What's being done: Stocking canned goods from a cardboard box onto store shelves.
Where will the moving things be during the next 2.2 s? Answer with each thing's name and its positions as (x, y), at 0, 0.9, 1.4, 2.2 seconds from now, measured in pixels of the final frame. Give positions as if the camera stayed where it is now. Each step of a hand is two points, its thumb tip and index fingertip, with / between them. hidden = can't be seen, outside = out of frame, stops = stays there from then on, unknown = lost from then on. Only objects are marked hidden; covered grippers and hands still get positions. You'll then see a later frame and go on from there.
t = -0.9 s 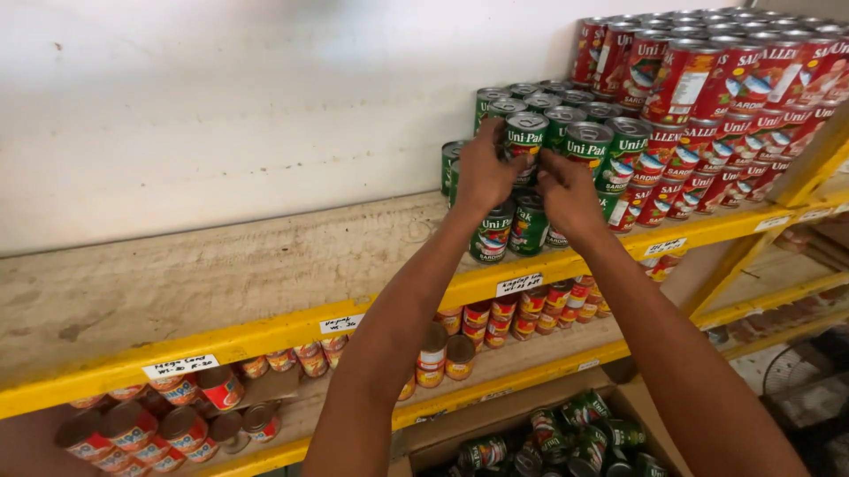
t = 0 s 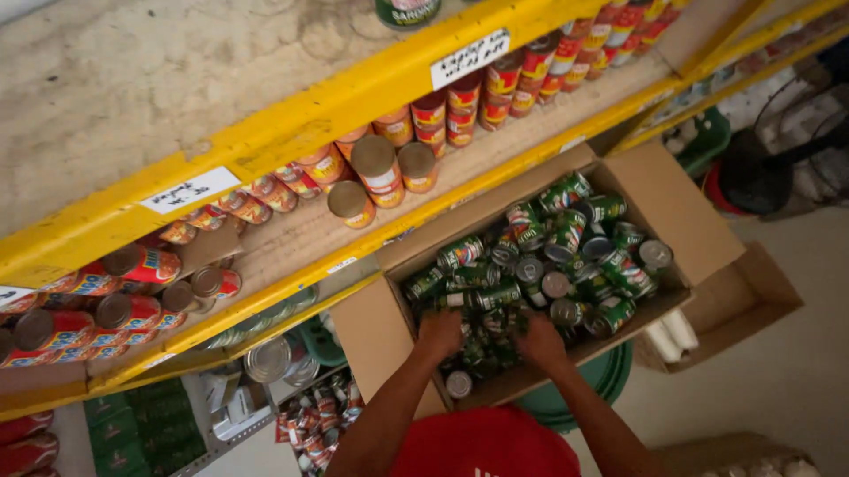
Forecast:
green Uni-Pak sardine can: hidden hidden (491, 302) outside
left hand: (460, 334)/(457, 317) (461, 343)/(460, 320) (470, 310)/(477, 267) outside
right hand: (508, 324)/(518, 304) (518, 337)/(530, 319) (493, 325)/(502, 294) outside

